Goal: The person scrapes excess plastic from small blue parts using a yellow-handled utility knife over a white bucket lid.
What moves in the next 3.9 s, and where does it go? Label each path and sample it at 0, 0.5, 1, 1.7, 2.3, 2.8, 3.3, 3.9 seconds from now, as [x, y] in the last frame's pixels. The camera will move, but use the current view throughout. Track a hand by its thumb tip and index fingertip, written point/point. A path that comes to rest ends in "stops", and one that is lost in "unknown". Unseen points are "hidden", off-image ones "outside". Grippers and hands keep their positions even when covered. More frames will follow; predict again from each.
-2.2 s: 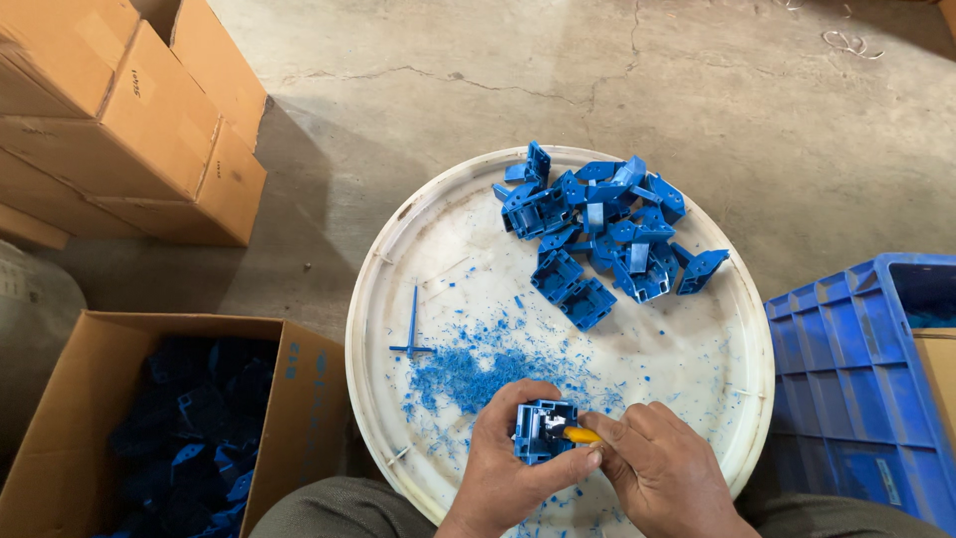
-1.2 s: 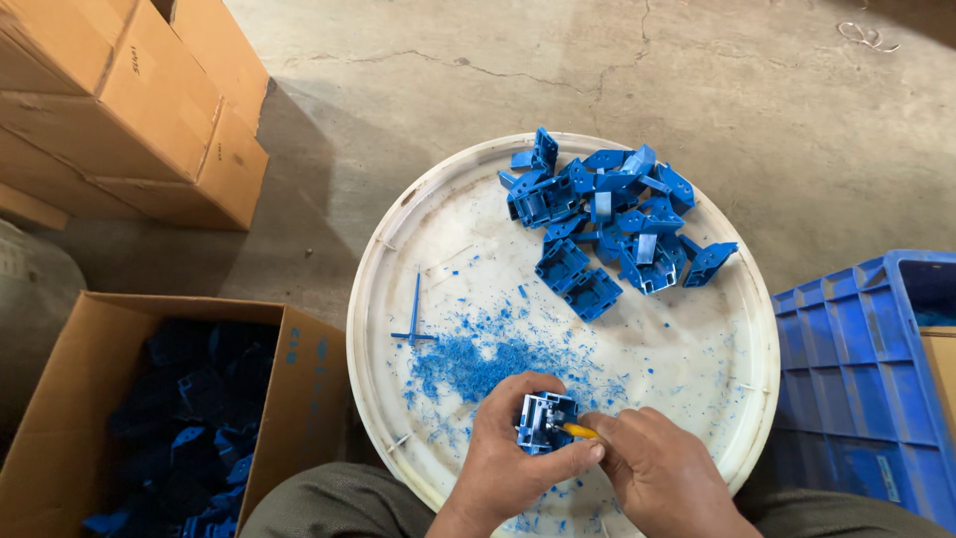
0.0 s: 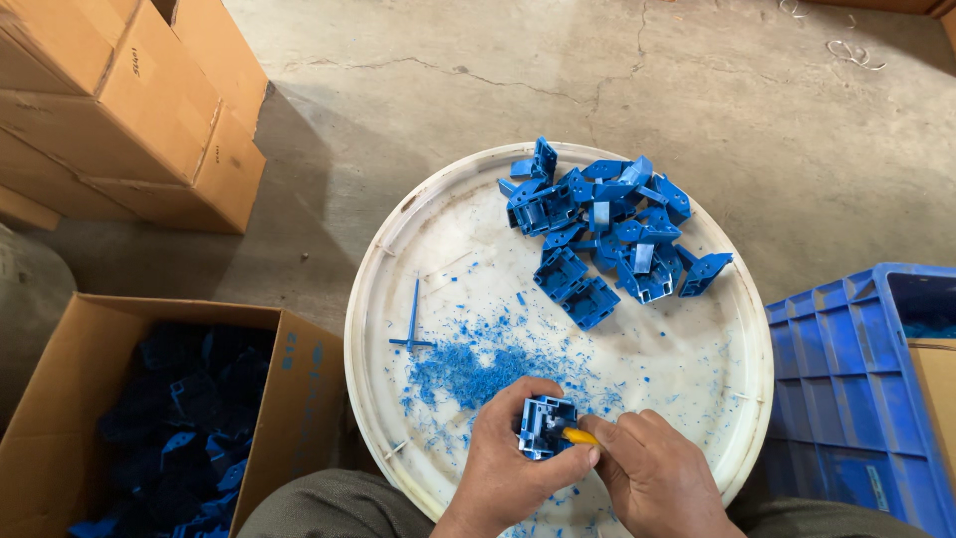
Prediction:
yellow-handled utility knife: [581, 436] [581, 440] [576, 455] [588, 457] [584, 457] stops
left hand: [593, 453]/[564, 407] [592, 456]/[564, 411] [586, 475]/[564, 423] [580, 485]/[564, 423] [575, 483]/[567, 424] [596, 476]/[563, 422] [596, 482]/[564, 417] [593, 492]/[567, 419]
right hand: [593, 460]/[583, 419] [594, 463]/[583, 422] [596, 462]/[591, 475] [598, 472]/[588, 444] [593, 476]/[586, 439] [594, 477]/[579, 436] [593, 460]/[586, 448] [592, 466]/[583, 452]

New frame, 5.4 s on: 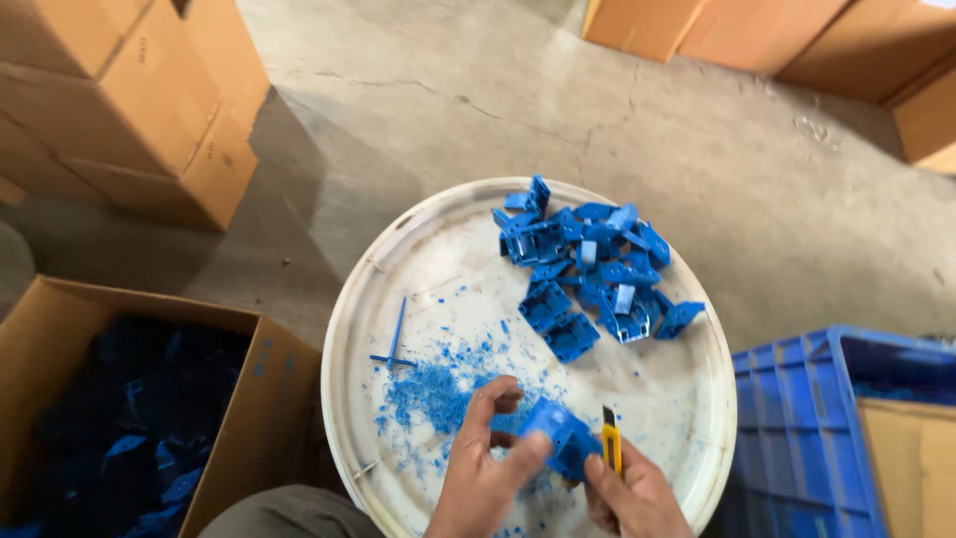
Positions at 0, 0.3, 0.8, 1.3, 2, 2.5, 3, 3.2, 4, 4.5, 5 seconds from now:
yellow-handled utility knife: [612, 445] [577, 456] [583, 448] [578, 465] [572, 470] [567, 474] [578, 482] [587, 470] [578, 476] [575, 476] [604, 490]
small blue plastic housing: [559, 438] [533, 438] [512, 436] [528, 461] [531, 469] [530, 470] [517, 454] [522, 455] [529, 462] [528, 457] [541, 481]
left hand: [543, 437]/[516, 380] [524, 410]/[517, 396] [533, 419]/[522, 405] [516, 416]/[526, 432] [519, 433]/[531, 439] [523, 430]/[528, 442] [483, 404]/[512, 425] [484, 393]/[513, 416] [493, 396]/[524, 425] [489, 391]/[519, 419] [504, 397]/[547, 437]
right hand: [594, 464]/[577, 456] [565, 472]/[549, 456] [594, 471]/[580, 430] [587, 471]/[582, 468] [577, 473]/[578, 477] [574, 476]/[573, 483] [580, 490]/[569, 473] [592, 476]/[581, 448] [578, 480]/[577, 470] [579, 488]/[576, 473] [559, 516]/[581, 475]

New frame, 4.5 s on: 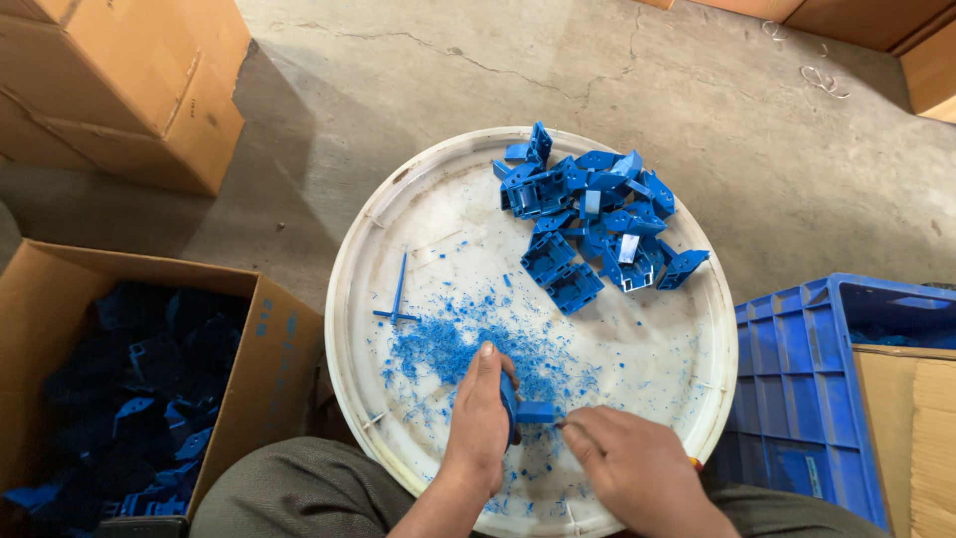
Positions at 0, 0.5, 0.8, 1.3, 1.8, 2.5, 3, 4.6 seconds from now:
yellow-handled utility knife: [568, 424] [596, 436] [589, 441] [586, 445] [588, 454] [600, 455] hidden [550, 397]
small blue plastic housing: [521, 409] [535, 431] [537, 434] [537, 442] [536, 446] [543, 448] hidden hidden
left hand: [481, 347]/[511, 374] [496, 353]/[539, 389] [504, 355]/[542, 393] [511, 363]/[547, 402] [515, 365]/[549, 406] [531, 371]/[554, 405] [838, 449]/[825, 470] unknown
right hand: [572, 435]/[568, 422] [553, 462]/[574, 423] [544, 459]/[580, 441] [543, 469]/[586, 446] [547, 465]/[587, 463] [563, 466]/[566, 442] [603, 457]/[600, 431] [546, 416]/[537, 389]

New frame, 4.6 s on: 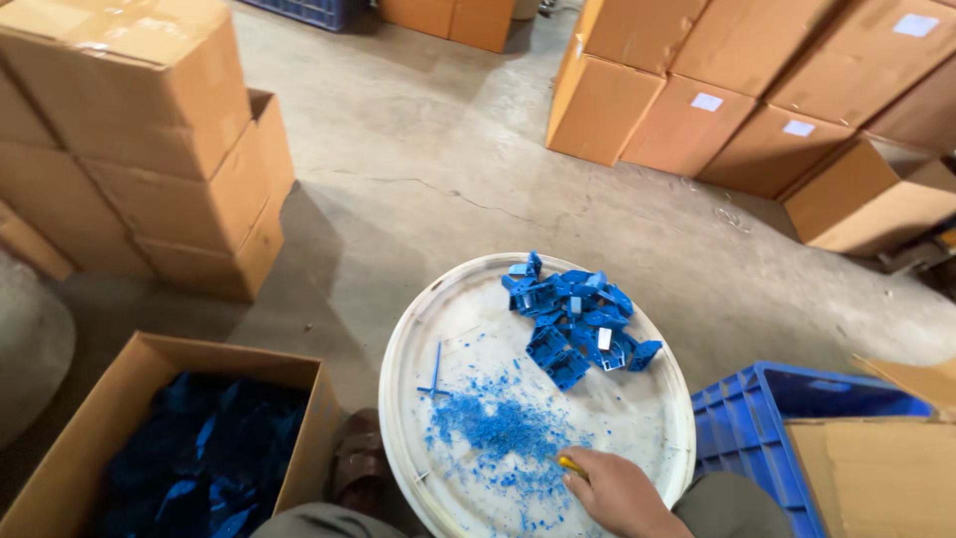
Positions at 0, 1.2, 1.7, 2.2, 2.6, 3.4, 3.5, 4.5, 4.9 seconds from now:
yellow-handled utility knife: [571, 465] hidden hidden hidden outside [558, 512] [547, 513] outside outside
small blue plastic housing: [568, 369] hidden hidden hidden outside [482, 535] outside outside outside
right hand: [567, 480]/[558, 457] [488, 520]/[502, 510] [463, 530]/[475, 519] outside/[469, 529] [470, 533]/[479, 526] [537, 520]/[534, 498] [528, 525]/[524, 500] outside/[527, 530] outside

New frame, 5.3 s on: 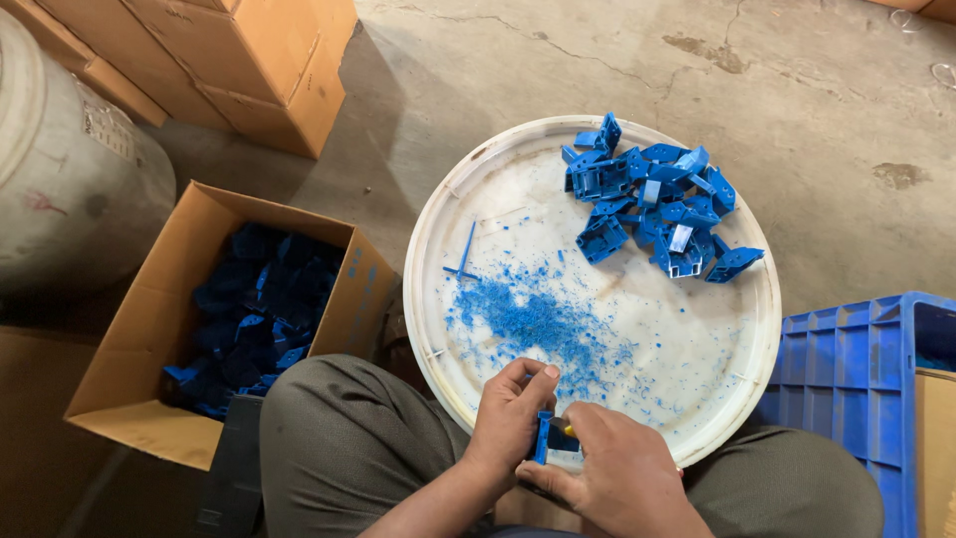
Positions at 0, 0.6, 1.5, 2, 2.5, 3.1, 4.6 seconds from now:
yellow-handled utility knife: [569, 430] [564, 441] [570, 451] [574, 440] [574, 447] [574, 453] [592, 428]
left hand: [552, 369]/[556, 385] [553, 364]/[554, 375] [562, 362]/[561, 372] [559, 362]/[558, 370] [559, 363]/[555, 371] [562, 362]/[557, 370] [551, 387]/[559, 415]
right hand: [527, 474]/[566, 427] [528, 463]/[559, 435] [532, 458]/[563, 450] [532, 458]/[570, 438] [531, 457]/[573, 447] [533, 457]/[574, 457] [544, 466]/[595, 433]

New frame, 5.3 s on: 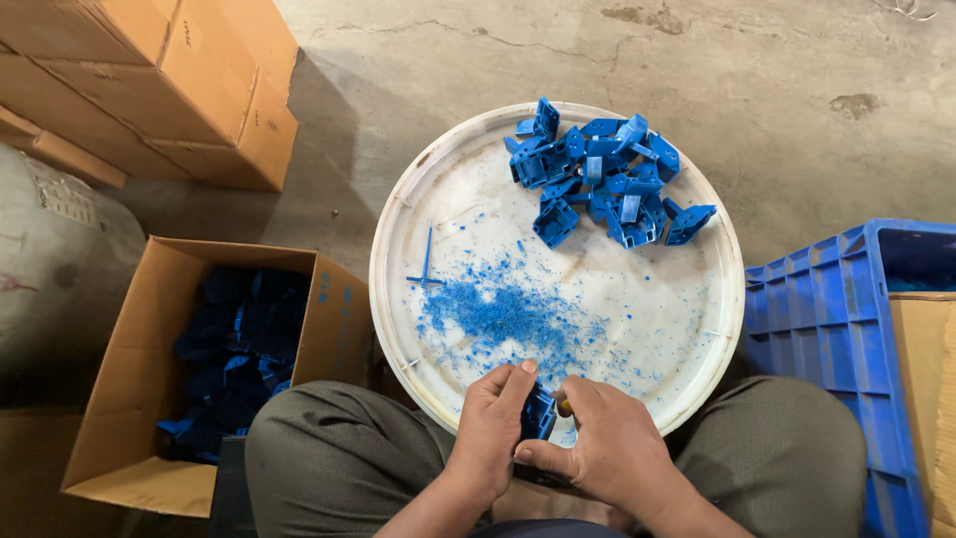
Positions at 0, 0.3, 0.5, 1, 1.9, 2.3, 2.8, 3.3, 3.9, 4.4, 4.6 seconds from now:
small blue plastic housing: [538, 414] [538, 415] [540, 416] [531, 397] [524, 380] [524, 381] [528, 382] [521, 394] stops
left hand: [528, 365]/[533, 396] [531, 366]/[535, 399] [532, 366]/[538, 401] [522, 360]/[526, 385] [531, 387]/[530, 395] [536, 389]/[532, 395] [543, 387]/[537, 394] [500, 331]/[509, 361] [513, 337]/[508, 376] stops
right hand: [519, 458]/[562, 401] [519, 455]/[566, 416] [519, 456]/[564, 419] [528, 419]/[558, 424] [524, 413]/[567, 419] [527, 415]/[567, 415] [532, 414]/[565, 425] [561, 399]/[549, 406] [546, 409]/[546, 405] stops

